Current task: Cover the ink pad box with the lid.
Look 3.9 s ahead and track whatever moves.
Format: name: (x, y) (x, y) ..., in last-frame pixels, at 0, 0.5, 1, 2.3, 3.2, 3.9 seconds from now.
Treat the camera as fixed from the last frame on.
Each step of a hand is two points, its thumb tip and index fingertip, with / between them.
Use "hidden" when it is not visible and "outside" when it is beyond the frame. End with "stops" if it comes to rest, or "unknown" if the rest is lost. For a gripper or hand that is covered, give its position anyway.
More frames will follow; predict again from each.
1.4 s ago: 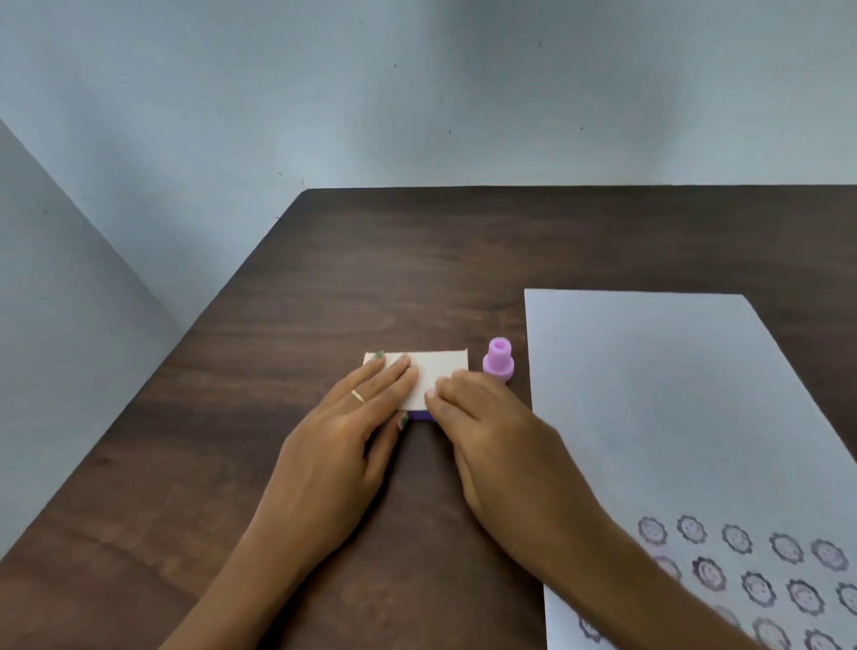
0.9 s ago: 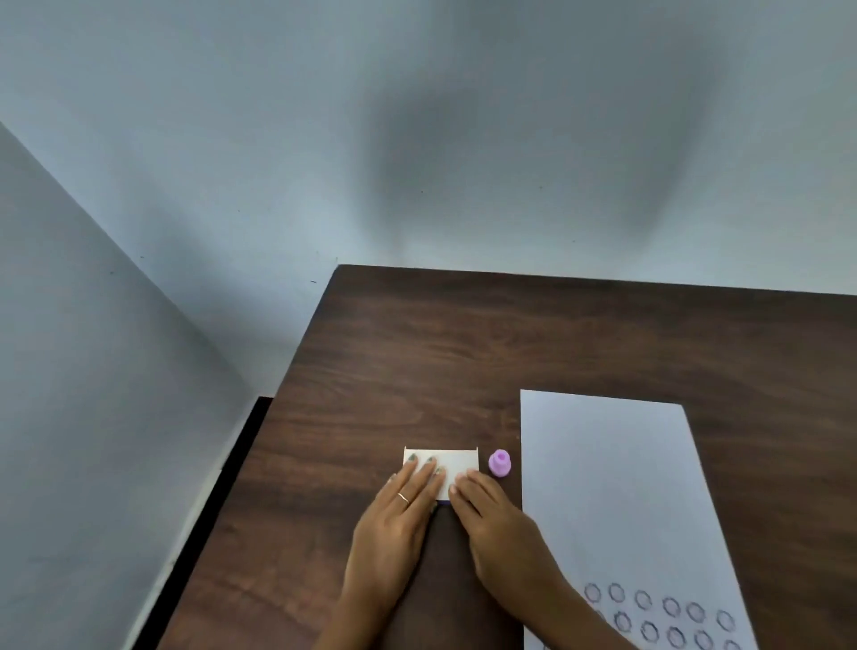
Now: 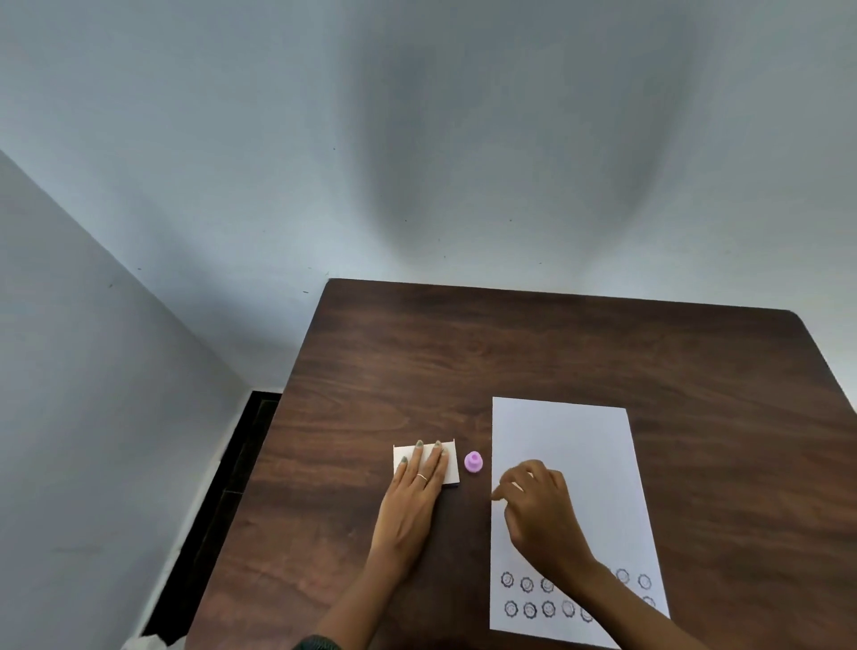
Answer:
ink pad box with white lid: (426, 464) (422, 418) stops
small pink stamp: (473, 462) (473, 462) (473, 464) (472, 409) stops
left hand: (432, 504)/(440, 459) (426, 434)/(433, 399) (429, 430)/(439, 400) (432, 436)/(431, 413) (431, 436)/(432, 412) (469, 400)/(457, 359)
right hand: (508, 515)/(501, 508) (480, 461)/(481, 443) (467, 452)/(468, 450) (517, 459)/(538, 424) (516, 456)/(536, 423) (517, 411)/(533, 378)

